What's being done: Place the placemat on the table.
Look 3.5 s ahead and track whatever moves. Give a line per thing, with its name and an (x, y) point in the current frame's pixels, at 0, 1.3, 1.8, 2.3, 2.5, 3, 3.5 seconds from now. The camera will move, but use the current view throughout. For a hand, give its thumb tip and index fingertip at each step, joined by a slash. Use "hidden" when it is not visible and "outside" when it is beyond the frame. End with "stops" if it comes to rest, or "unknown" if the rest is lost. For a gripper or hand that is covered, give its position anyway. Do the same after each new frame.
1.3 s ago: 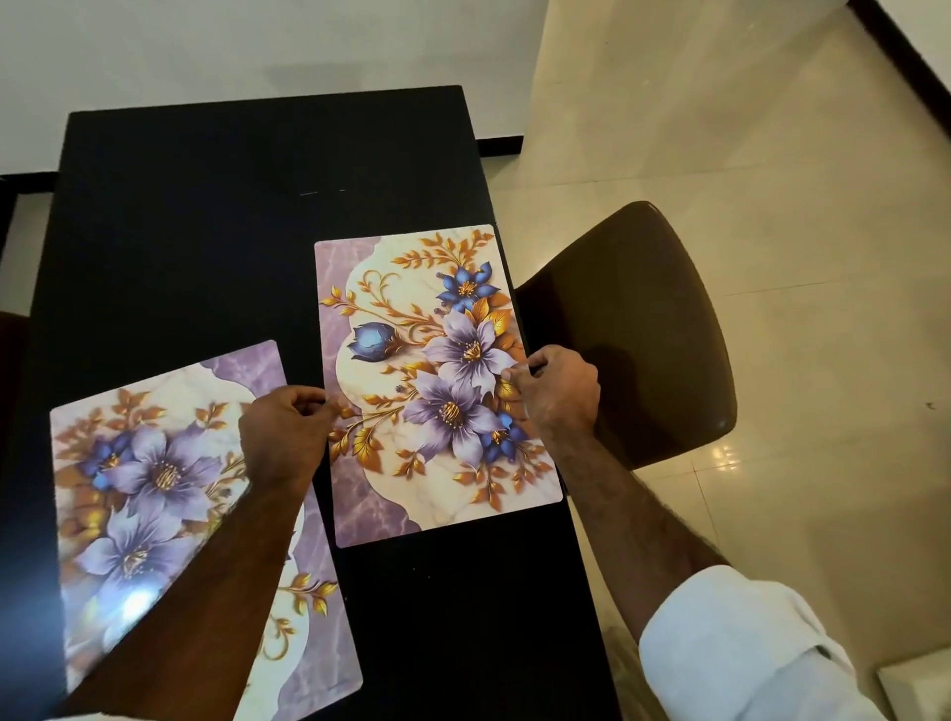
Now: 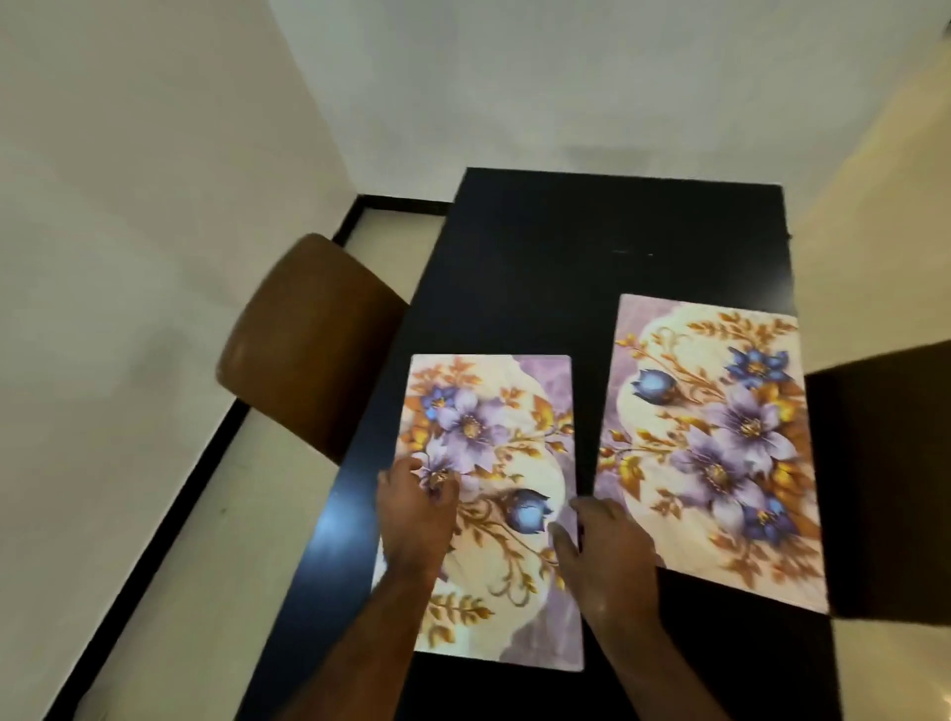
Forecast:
purple floral placemat: (484, 498) (449, 480) (443, 407) (461, 382) stops
left hand: (455, 477)/(428, 472) (399, 498)/(368, 485) (374, 397)/(371, 398) (381, 375)/(382, 372) (390, 373)/(386, 371) (388, 367)/(384, 368) (385, 366)/(380, 367)
right hand: (550, 527)/(567, 509) (465, 534)/(562, 538) (455, 456)/(531, 442) (516, 394)/(528, 395) (521, 398)/(543, 403) (524, 393)/(539, 404) (523, 394)/(536, 407)

